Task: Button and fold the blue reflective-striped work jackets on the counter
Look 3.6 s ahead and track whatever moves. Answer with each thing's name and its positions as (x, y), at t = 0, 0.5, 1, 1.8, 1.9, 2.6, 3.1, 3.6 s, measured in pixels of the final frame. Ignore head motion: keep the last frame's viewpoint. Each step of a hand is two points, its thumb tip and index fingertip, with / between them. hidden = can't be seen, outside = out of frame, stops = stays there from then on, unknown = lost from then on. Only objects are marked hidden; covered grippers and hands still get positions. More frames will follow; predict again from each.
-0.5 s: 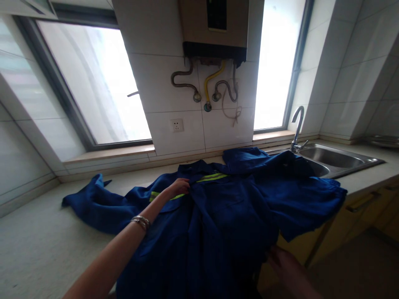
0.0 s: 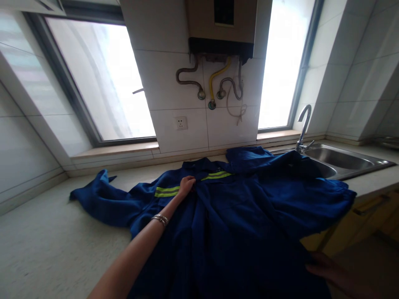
blue jacket with yellow reflective stripes: (207, 230) (204, 229) (205, 224) (203, 222) (204, 223) (201, 227) (202, 229) (201, 231)
left hand: (194, 181)/(196, 179) (188, 178)/(190, 177) (192, 178)/(190, 174) (194, 178)/(193, 177) (191, 177)/(189, 177) (184, 182)/(188, 178) (186, 180)/(189, 179) (185, 177)/(188, 177)
right hand: (303, 262)/(296, 265) (245, 201)/(243, 205) (207, 177)/(209, 172) (207, 173)/(209, 169) (207, 172)/(210, 169) (212, 166)/(212, 167) (191, 183)/(193, 186) (181, 193)/(186, 188)

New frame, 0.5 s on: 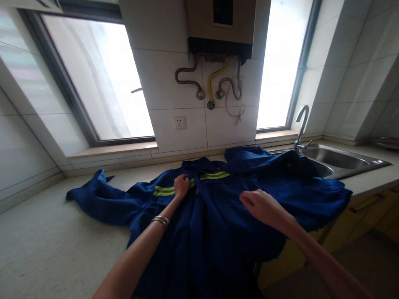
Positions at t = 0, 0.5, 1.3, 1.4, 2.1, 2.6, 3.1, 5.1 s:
blue jacket with yellow reflective stripes: (203, 228) (204, 223) (202, 221) (203, 222) (200, 226) (201, 228) (200, 229) (204, 218)
right hand: (244, 200)/(242, 204) (206, 177)/(208, 172) (206, 172)/(208, 168) (207, 172)/(209, 168) (211, 165)/(211, 166) (190, 183)/(192, 185) (180, 192)/(185, 187) (237, 155)/(234, 156)

